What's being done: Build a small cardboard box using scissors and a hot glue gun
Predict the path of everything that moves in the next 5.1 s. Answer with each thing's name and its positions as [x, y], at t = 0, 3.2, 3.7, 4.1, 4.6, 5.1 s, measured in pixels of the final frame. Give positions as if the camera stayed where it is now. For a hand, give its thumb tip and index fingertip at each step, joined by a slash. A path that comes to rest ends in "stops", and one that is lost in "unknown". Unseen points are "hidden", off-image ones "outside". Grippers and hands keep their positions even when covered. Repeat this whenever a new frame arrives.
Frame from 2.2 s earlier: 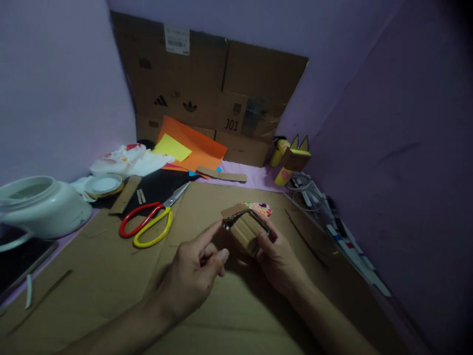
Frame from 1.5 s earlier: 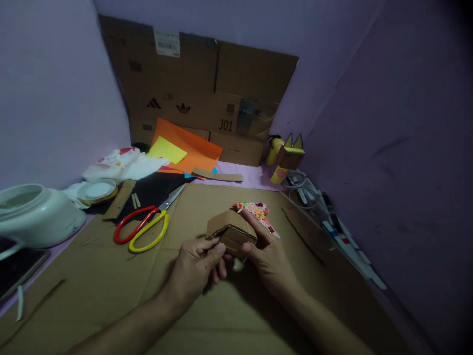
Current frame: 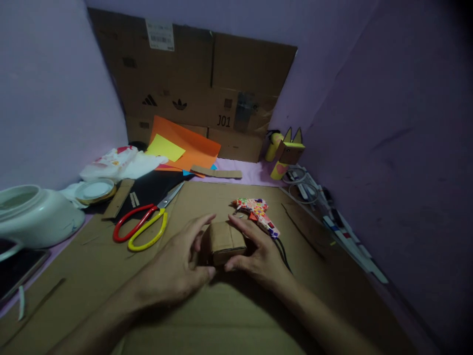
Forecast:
left hand: [212, 262]/[212, 217] [214, 254]/[218, 214] [214, 253]/[220, 214] [213, 255]/[220, 217] [210, 254]/[218, 215] [217, 264]/[225, 219]

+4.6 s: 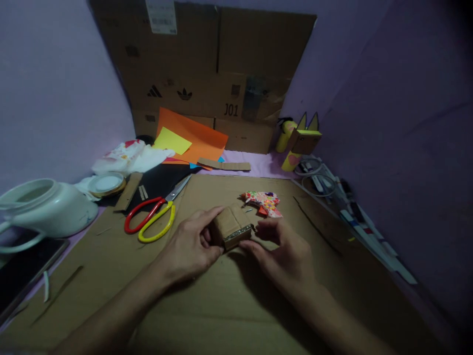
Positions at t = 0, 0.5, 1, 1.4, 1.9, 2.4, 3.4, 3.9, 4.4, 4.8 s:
small cardboard box: [231, 228] [236, 232] [236, 232] [235, 232] [236, 232] [235, 232] [235, 232] [235, 232] [241, 249] [237, 230]
left hand: [218, 247]/[225, 208] [225, 257]/[233, 212] [235, 254]/[230, 210] [235, 252]/[231, 210] [234, 253]/[230, 210] [230, 252]/[232, 211] [232, 252]/[234, 212] [232, 254]/[225, 210] [217, 254]/[229, 217] [235, 245]/[232, 209]
right hand: [247, 239]/[256, 225] [231, 255]/[245, 202] [235, 251]/[243, 202] [235, 250]/[244, 203] [236, 249]/[245, 205] [239, 248]/[245, 207] stops

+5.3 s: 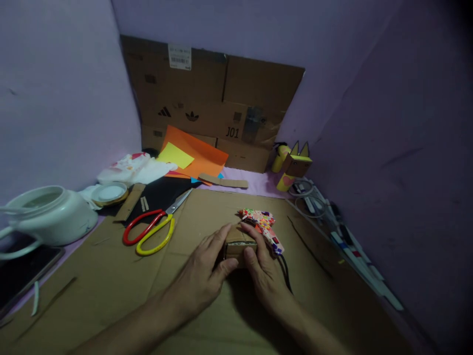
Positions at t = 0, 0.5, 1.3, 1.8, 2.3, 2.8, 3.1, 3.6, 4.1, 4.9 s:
left hand: [234, 257]/[233, 226] [234, 252]/[241, 230] [234, 251]/[243, 233] [234, 250]/[243, 234] [234, 251]/[242, 235] [234, 250]/[243, 233] [234, 250]/[243, 234] [234, 251]/[243, 234] [234, 251]/[242, 234] [231, 256]/[226, 218]
right hand: [246, 247]/[240, 227] [248, 246]/[239, 232] [246, 250]/[237, 237] [247, 249]/[237, 237] [247, 249]/[237, 238] [247, 249]/[237, 238] [247, 249]/[237, 237] [246, 249]/[237, 238] [246, 249]/[237, 238] [247, 259]/[257, 223]

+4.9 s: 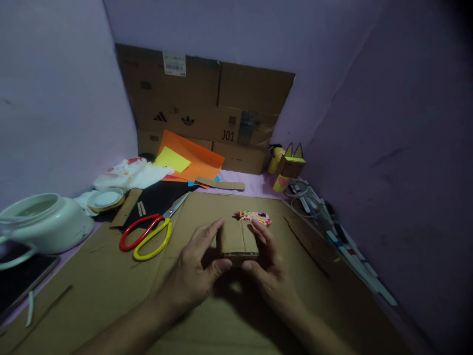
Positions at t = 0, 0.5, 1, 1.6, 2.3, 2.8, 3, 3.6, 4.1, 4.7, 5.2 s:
small cardboard box: [239, 242] [238, 241] [235, 246] [234, 247] [232, 249] [228, 243] [232, 250] [242, 255] [235, 262] [226, 247] [227, 245]
left hand: [228, 258]/[223, 221] [228, 253]/[223, 223] [226, 241]/[224, 224] [225, 249]/[221, 228] [205, 259]/[225, 234] [214, 258]/[217, 227] [207, 264]/[221, 235] [203, 270]/[226, 229] [227, 278]/[230, 236] [224, 256]/[217, 223] [223, 259]/[218, 224]
right hand: [244, 261]/[253, 224] [242, 251]/[245, 222] [232, 269]/[244, 222] [233, 269]/[239, 231] [243, 260]/[243, 231] [248, 251]/[242, 231] [252, 257]/[246, 227] [241, 279]/[243, 232] [228, 304]/[237, 232] [239, 267]/[241, 244] [241, 260]/[240, 253]

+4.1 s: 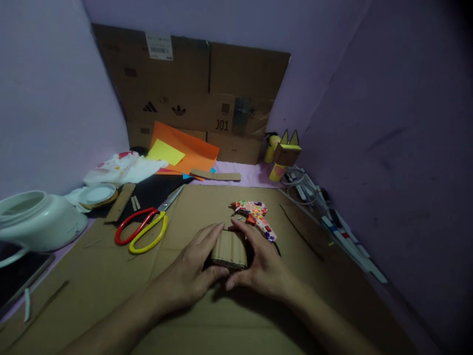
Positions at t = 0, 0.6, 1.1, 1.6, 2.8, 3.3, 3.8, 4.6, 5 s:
small cardboard box: [230, 250] [220, 237] [222, 234] [219, 238] [232, 240] [225, 228] [232, 244] [224, 257] [222, 252]
left hand: [223, 266]/[225, 226] [219, 245]/[212, 214] [218, 248]/[213, 215] [214, 228]/[218, 217] [225, 249]/[217, 218] [220, 247]/[210, 234] [212, 253]/[209, 231] [210, 272]/[218, 254] [211, 267]/[221, 257]
right hand: [224, 290]/[232, 221] [234, 255]/[236, 233] [236, 248]/[235, 242] [232, 259]/[231, 229] [227, 259]/[231, 224] [234, 247]/[238, 215] [243, 261]/[233, 223] [232, 279]/[226, 251] [232, 277]/[227, 249]

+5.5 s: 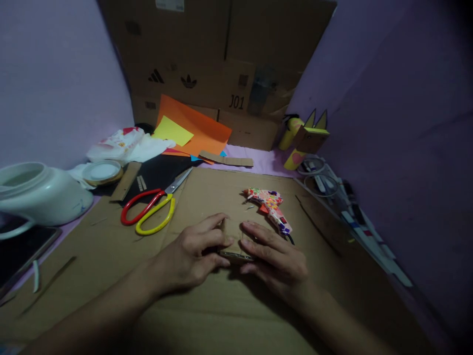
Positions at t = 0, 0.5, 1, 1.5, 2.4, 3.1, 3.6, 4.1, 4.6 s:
left hand: [222, 256]/[234, 247] [212, 253]/[213, 257] [213, 255]/[218, 258] [219, 265]/[221, 252] [219, 256]/[216, 266] [215, 261]/[219, 271] [215, 260]/[219, 269] [217, 259]/[212, 261] [228, 259]/[226, 215]

